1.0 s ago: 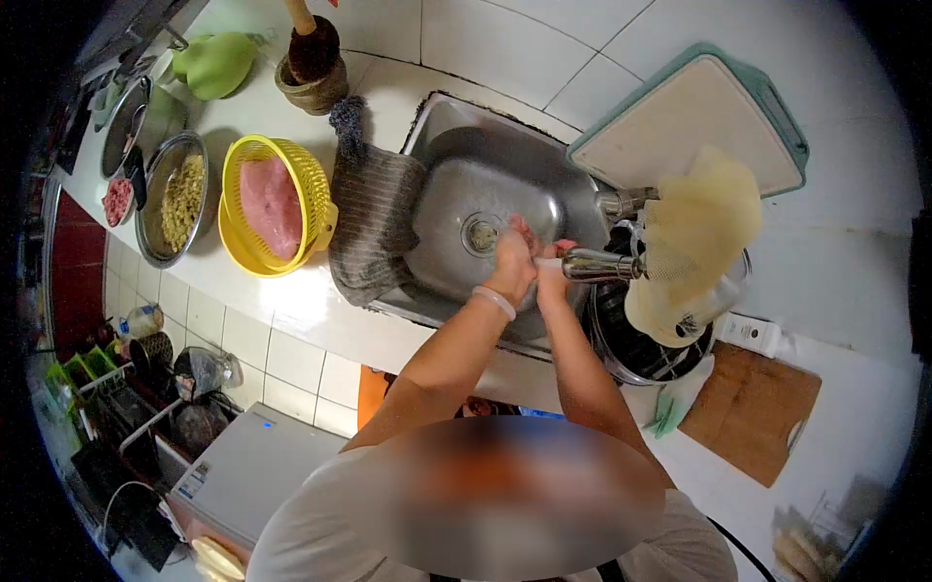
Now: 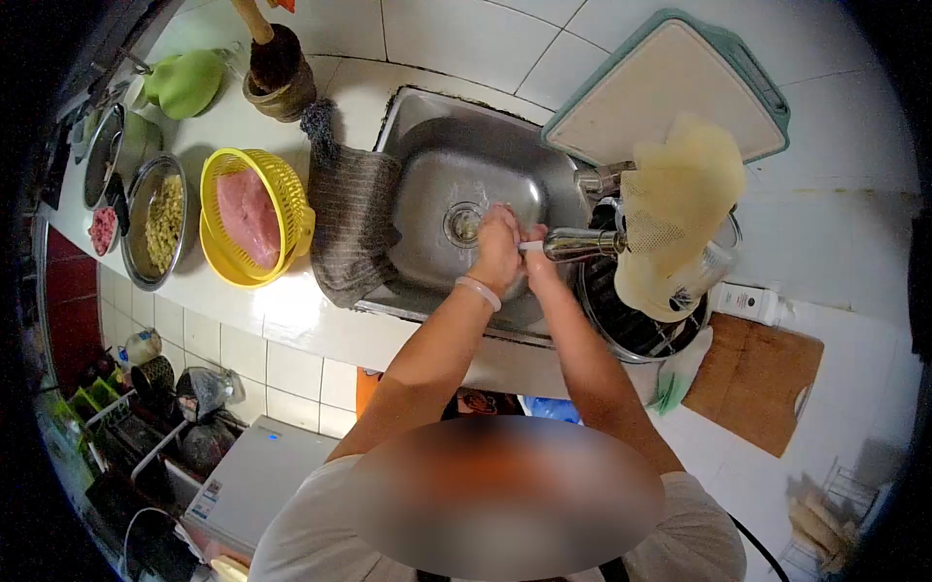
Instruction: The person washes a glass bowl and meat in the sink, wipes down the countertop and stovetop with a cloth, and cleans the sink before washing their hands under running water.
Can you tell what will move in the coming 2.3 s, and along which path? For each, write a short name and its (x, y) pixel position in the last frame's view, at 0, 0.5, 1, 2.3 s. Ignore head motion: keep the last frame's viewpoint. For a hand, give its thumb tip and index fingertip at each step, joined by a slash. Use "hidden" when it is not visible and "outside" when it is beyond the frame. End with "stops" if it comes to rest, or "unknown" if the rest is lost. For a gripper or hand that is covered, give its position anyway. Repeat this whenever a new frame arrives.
left hand: (503, 207)/(513, 214) (458, 229)/(445, 230) (453, 207)/(460, 202) (443, 222)/(450, 207)
right hand: (539, 223)/(532, 229) (599, 214)/(598, 219) (470, 238)/(474, 217) (480, 265)/(482, 246)

